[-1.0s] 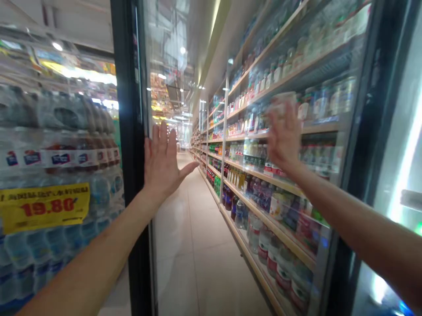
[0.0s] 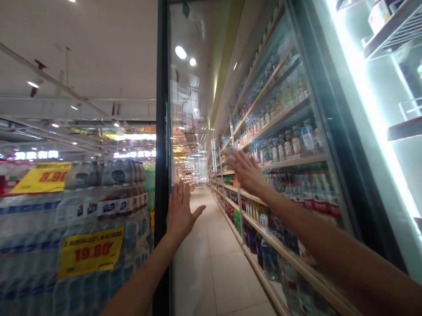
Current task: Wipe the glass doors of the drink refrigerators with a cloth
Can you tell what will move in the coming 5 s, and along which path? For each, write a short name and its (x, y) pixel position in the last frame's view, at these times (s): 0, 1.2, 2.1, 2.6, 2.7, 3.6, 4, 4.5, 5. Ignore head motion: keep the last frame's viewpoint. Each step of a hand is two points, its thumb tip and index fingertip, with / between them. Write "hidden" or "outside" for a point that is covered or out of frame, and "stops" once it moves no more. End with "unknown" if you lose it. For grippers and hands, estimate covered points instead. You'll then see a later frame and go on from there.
crumpled whitish cloth: (233, 159) (226, 170) (218, 160) (231, 164) (197, 150) (226, 166) (225, 165) (232, 154) (205, 138)
glass refrigerator door with dark frame: (243, 180) (240, 186) (252, 182) (250, 183) (248, 183) (249, 184) (247, 181) (248, 178) (245, 177)
left hand: (203, 203)/(186, 182) (247, 179)/(238, 166) (222, 164)/(219, 153) (229, 171)/(231, 162) (214, 159)/(214, 149) (226, 173)/(228, 163) (223, 169)/(225, 160) (230, 160)/(234, 152) (214, 146)/(216, 137)
right hand: (232, 172)/(223, 161) (243, 191)/(235, 179) (268, 181)/(261, 168) (269, 184)/(262, 172) (268, 184)/(262, 172) (269, 185)/(262, 173) (268, 185)/(262, 174) (268, 186)/(262, 175) (257, 184)/(257, 168)

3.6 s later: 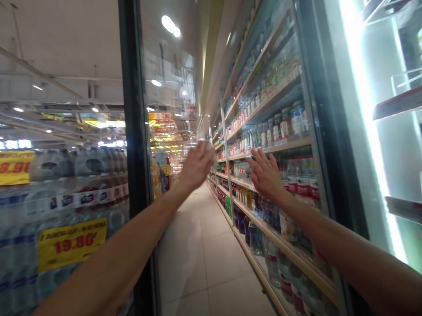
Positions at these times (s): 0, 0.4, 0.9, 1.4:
crumpled whitish cloth: (206, 152) (206, 151) (213, 139) (182, 121)
left hand: (206, 160)/(209, 149) (204, 156)/(206, 146) (211, 145)/(216, 137) (194, 130)/(195, 120)
right hand: (251, 171)/(245, 160) (251, 172)/(245, 161) (251, 172)/(245, 161) (240, 171)/(239, 153)

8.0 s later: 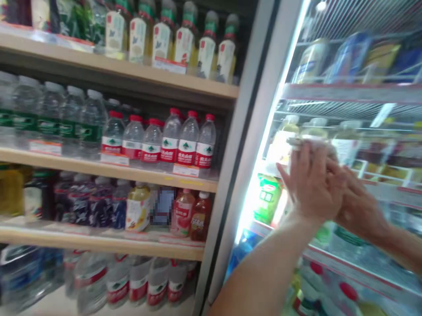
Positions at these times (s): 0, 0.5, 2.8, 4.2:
crumpled whitish cloth: (311, 153) (399, 148) hidden outside
left hand: (333, 189)/(334, 162) (372, 160)/(394, 140) unknown
right hand: (330, 195)/(331, 170) outside unknown

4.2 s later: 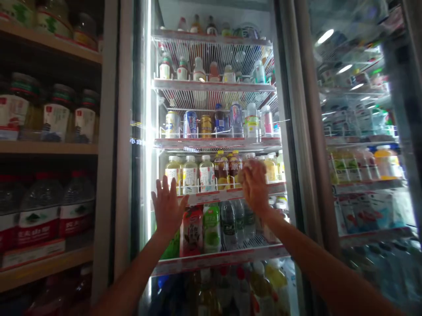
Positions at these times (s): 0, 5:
crumpled whitish cloth: (253, 170) (291, 201)
left hand: (187, 197)/(173, 179) (232, 226)/(233, 211)
right hand: (248, 185)/(244, 169) (278, 213)/(282, 196)

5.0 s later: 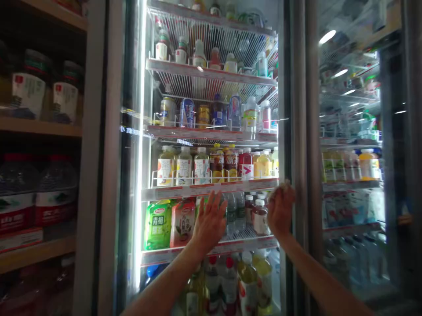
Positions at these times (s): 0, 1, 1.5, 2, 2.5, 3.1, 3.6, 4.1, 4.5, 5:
crumpled whitish cloth: (284, 195) (242, 196) (207, 183) (212, 191) (171, 179) (181, 206) (163, 211) (147, 178) (177, 174) (195, 174)
left hand: (225, 217)/(226, 203) (253, 214)/(248, 194) (209, 193)/(213, 178) (205, 197)/(214, 186) (178, 187)/(186, 173) (173, 210)/(185, 198) (168, 218)/(178, 207) (156, 189)/(152, 171) (182, 186)/(185, 169) (197, 179)/(197, 161)
right hand: (270, 206)/(275, 190) (245, 211)/(245, 195) (244, 193)/(245, 179) stops

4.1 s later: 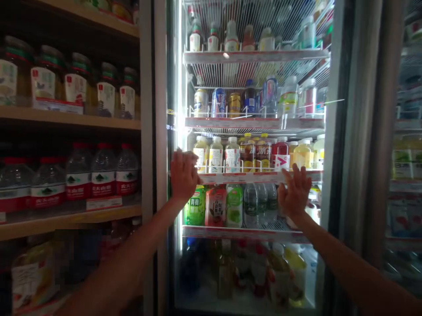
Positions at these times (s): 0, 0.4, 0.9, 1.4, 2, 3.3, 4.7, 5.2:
crumpled whitish cloth: (189, 164) (213, 162) (230, 163) (267, 148) (338, 127) (229, 149) (276, 135) (260, 136)
left hand: (196, 174)/(194, 158) (217, 173)/(221, 158) (231, 168)/(232, 150) (211, 183)/(199, 161) (210, 158)/(197, 141) (208, 161)/(197, 143) (205, 159)/(195, 143) (205, 159)/(195, 144)

